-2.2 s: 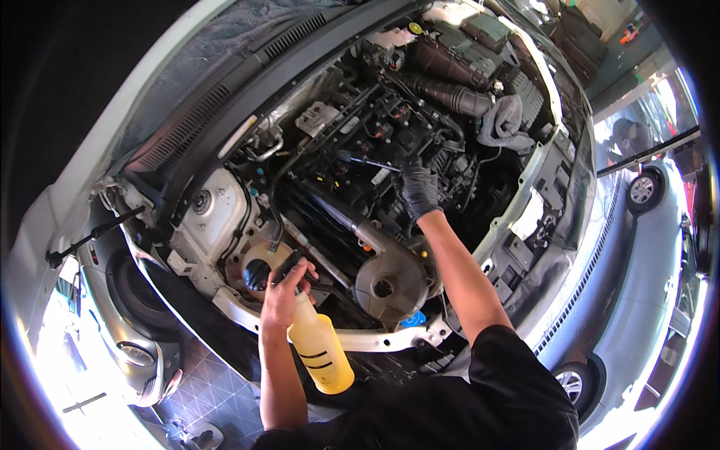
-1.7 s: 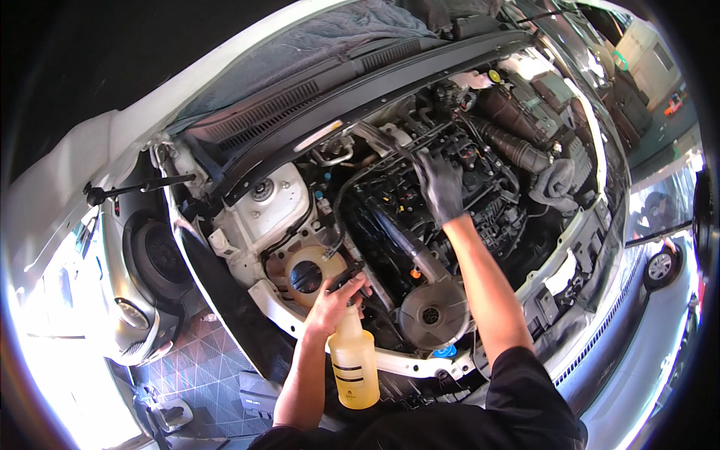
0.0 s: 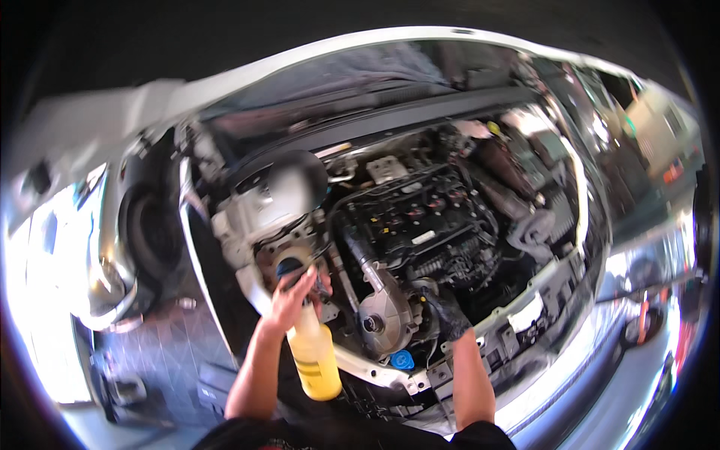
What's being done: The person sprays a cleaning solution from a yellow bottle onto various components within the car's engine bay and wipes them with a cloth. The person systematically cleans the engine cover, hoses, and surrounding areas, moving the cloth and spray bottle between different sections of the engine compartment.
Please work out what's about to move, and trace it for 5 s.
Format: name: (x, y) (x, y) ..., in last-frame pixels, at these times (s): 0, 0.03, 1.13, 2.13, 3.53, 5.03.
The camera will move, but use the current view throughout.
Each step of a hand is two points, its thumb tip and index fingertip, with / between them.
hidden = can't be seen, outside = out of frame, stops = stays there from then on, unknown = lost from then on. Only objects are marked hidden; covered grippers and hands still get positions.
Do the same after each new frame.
yellow spray bottle: (312, 351) (303, 345) (265, 181) (432, 136) (345, 202) (349, 251)
gray handheld electric blower: (387, 313) (389, 312) (418, 141) (553, 131) (501, 190) (500, 211)
left hand: (309, 265)/(322, 281) (305, 259)/(317, 276) (305, 111)/(295, 129) (481, 88)/(463, 96) (389, 167)/(385, 147) (374, 212)/(367, 211)
right hand: (423, 293)/(420, 285) (422, 293)/(420, 282) (414, 55)/(416, 57) (558, 68)/(558, 68) (504, 119)/(498, 117) (485, 165)/(477, 162)

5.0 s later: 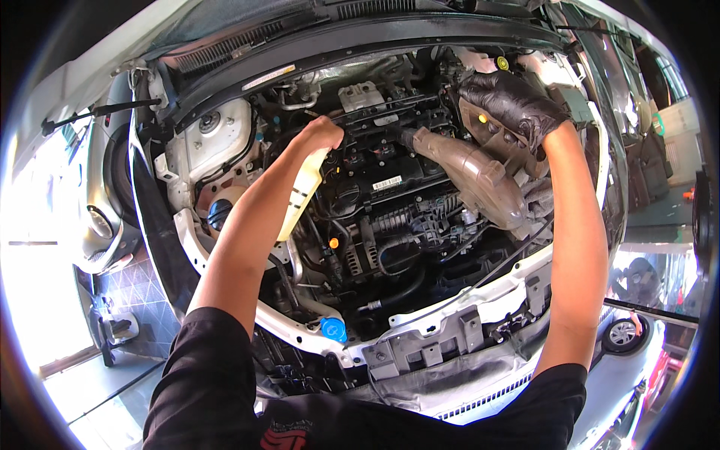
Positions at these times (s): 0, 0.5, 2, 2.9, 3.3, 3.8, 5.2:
yellow spray bottle: (302, 189) (278, 225) (299, 322) (326, 339) (325, 343) (344, 245) (393, 193)
gray handheld electric blower: (486, 171) (455, 220) (366, 354) (436, 345) (447, 326) (508, 304) (529, 235)
left hand: (334, 144)/(328, 143) (323, 154)/(313, 162) (300, 238)/(298, 239) (366, 273)/(360, 262) (368, 279)/(360, 261) (416, 192)/(400, 182) (446, 130)/(422, 128)
right hand: (477, 101)/(468, 95) (432, 137)/(430, 123) (388, 319)/(404, 288) (480, 321)/(492, 298) (501, 289)/(506, 265) (553, 261)/(553, 242) (567, 194)/(560, 181)

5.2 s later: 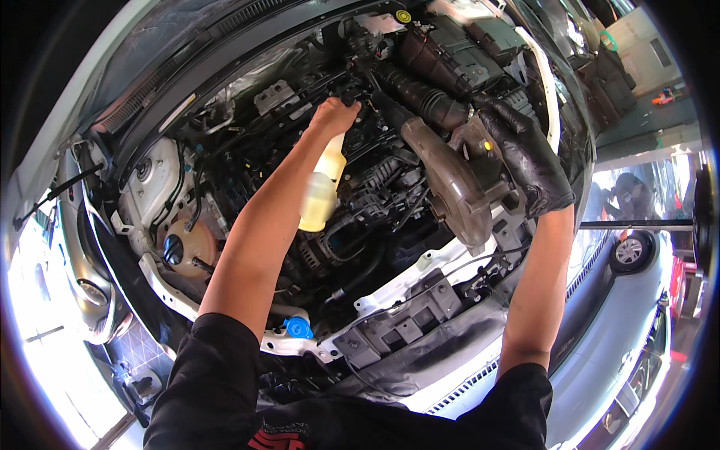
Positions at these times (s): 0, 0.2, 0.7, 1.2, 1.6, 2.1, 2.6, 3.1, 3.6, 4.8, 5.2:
yellow spray bottle: (324, 180) (320, 182) (323, 178) (347, 161) (359, 120) (345, 121) (349, 123) (352, 118) (318, 137) (253, 225) (363, 121)
gray handheld electric blower: (459, 178) (446, 169) (422, 151) (418, 133) (397, 89) (391, 98) (399, 108) (394, 104) (391, 122) (396, 147) (412, 174)
left hand: (356, 102)/(335, 108) (338, 103)/(322, 114) (332, 98)/(325, 95) (363, 80)/(351, 78) (356, 47)/(348, 49) (355, 49)/(348, 52) (379, 48)/(368, 47) (378, 43)/(360, 36) (335, 66)/(331, 52) (280, 157)/(281, 145) (408, 80)/(405, 72)
right hand: (487, 118)/(478, 108) (465, 107)/(458, 98) (464, 98)/(460, 85) (473, 89)/(474, 80) (442, 37)/(445, 26) (433, 48)/(435, 44) (454, 70)/(453, 61) (451, 67)/(453, 60) (456, 92)/(454, 87) (468, 128)/(465, 119) (479, 174)/(475, 166)

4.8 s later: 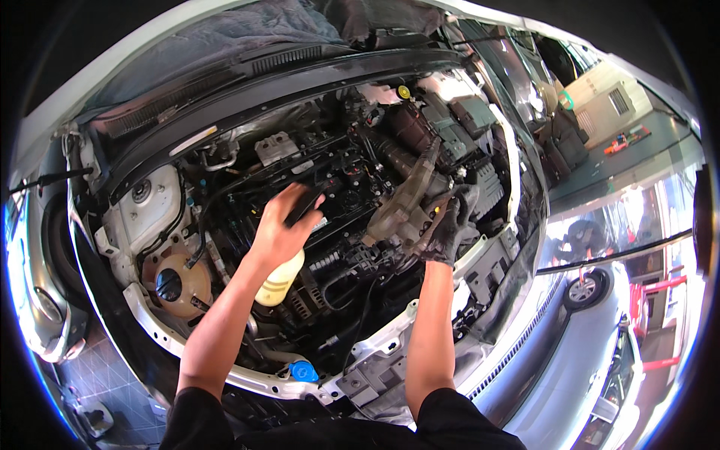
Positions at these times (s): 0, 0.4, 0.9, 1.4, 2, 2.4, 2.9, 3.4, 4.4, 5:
yellow spray bottle: (281, 271) (363, 185) (374, 169) (364, 156) (349, 181) (278, 287) (226, 302) (227, 301) (229, 290) (231, 293)
gray handheld electric blower: (405, 213) (412, 237) (429, 222) (420, 198) (400, 200) (364, 226) (400, 217) stops
left hand: (316, 212)/(315, 200) (407, 153)/(402, 145) (411, 136)/(403, 124) (405, 116)/(396, 107) (396, 127)/(383, 119) (281, 245)/(285, 220) (208, 293)/(202, 269) (199, 294)/(193, 269) (194, 305)/(179, 281) (194, 306)/(177, 285)
right hand: (455, 199)/(452, 191) (464, 235)/(458, 228) (474, 221)/(467, 214) (462, 185)/(455, 181) (448, 187)/(437, 183) (419, 216)/(398, 205) (253, 127)/(257, 103) (209, 93)/(224, 81) (417, 70)/(425, 64) (398, 81)/(403, 75)

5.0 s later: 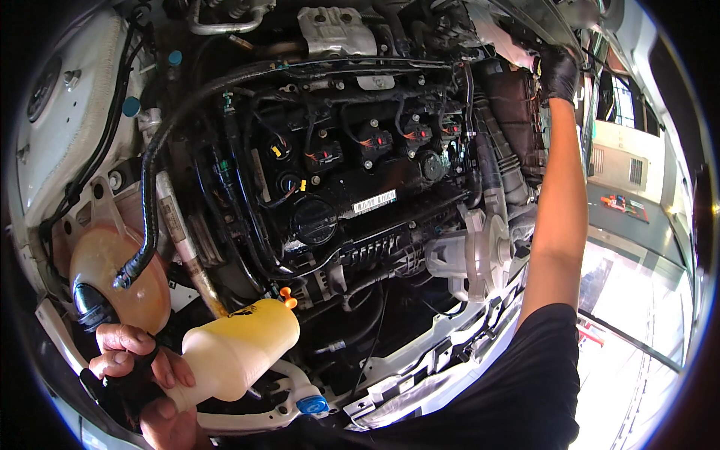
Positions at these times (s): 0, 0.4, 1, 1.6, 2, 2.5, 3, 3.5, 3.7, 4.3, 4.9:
yellow spray bottle: (231, 354) (238, 353) (231, 350) (227, 345) (228, 343) (230, 347) (228, 345) (235, 345) (228, 354) (220, 372) (230, 366)
gray handheld electric blower: (472, 250) (472, 250) (472, 250) (472, 250) (472, 250) (472, 250) (472, 250) (472, 250) (472, 250) (472, 250) (455, 220)
thin black detailing brush: hidden hidden hidden hidden hidden (519, 41) (525, 52) (533, 68) (537, 77) hidden hidden
left hand: (171, 401)/(118, 344) (157, 391)/(126, 339) (129, 384)/(116, 333) (132, 378)/(113, 330) (132, 365)/(130, 335) (138, 375)/(138, 348) (127, 375)/(118, 344) (140, 367)/(115, 313) (148, 363)/(112, 308) (142, 355)/(116, 305) (148, 344)/(124, 291)
right hand: (539, 51)/(546, 49) (511, 30)/(509, 31) outside (520, 2)/outside (534, 20)/(521, 10) (514, 20)/(502, 10) (520, 16)/(507, 6) (493, 39)/(479, 28) (470, 54)/(454, 43) (462, 27)/outside (492, 224)/(492, 214)

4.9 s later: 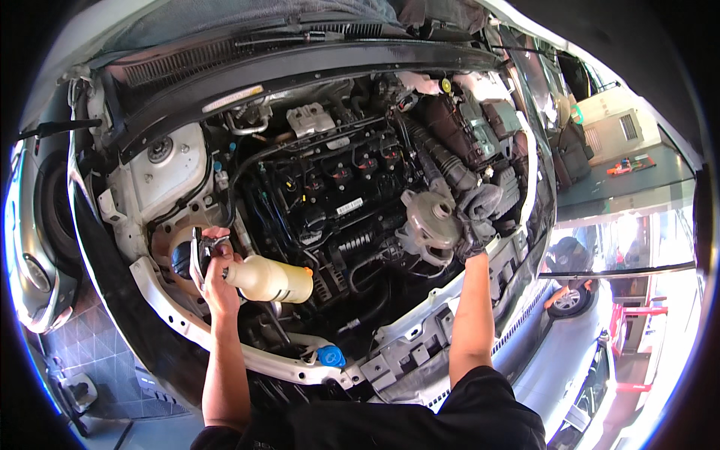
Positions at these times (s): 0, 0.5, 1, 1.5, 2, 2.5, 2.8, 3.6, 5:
yellow spray bottle: (266, 280) (274, 278) (262, 278) (254, 278) (260, 277) (267, 277) (257, 289) (264, 391) (257, 327)
gray handheld electric blower: (432, 220) (435, 222) (409, 202) (420, 142) (377, 226) (342, 216) (365, 267) (356, 336) (376, 344)
left hand: (222, 259)/(216, 231) (221, 256)/(214, 227) (222, 259)/(215, 230) (229, 259)/(223, 230) (226, 252)/(224, 229) (217, 253)/(216, 231) (185, 285)/(183, 248) (231, 321)/(227, 301) (242, 246)/(236, 249)
right hand: (452, 209)/(457, 205) (459, 216)/(458, 211) (458, 183)/(451, 177) (455, 109)/(450, 109) (417, 165)/(411, 155) (349, 169)/(350, 139) (394, 232)/(389, 194) (373, 319)/(357, 283) (388, 314)/(382, 287)

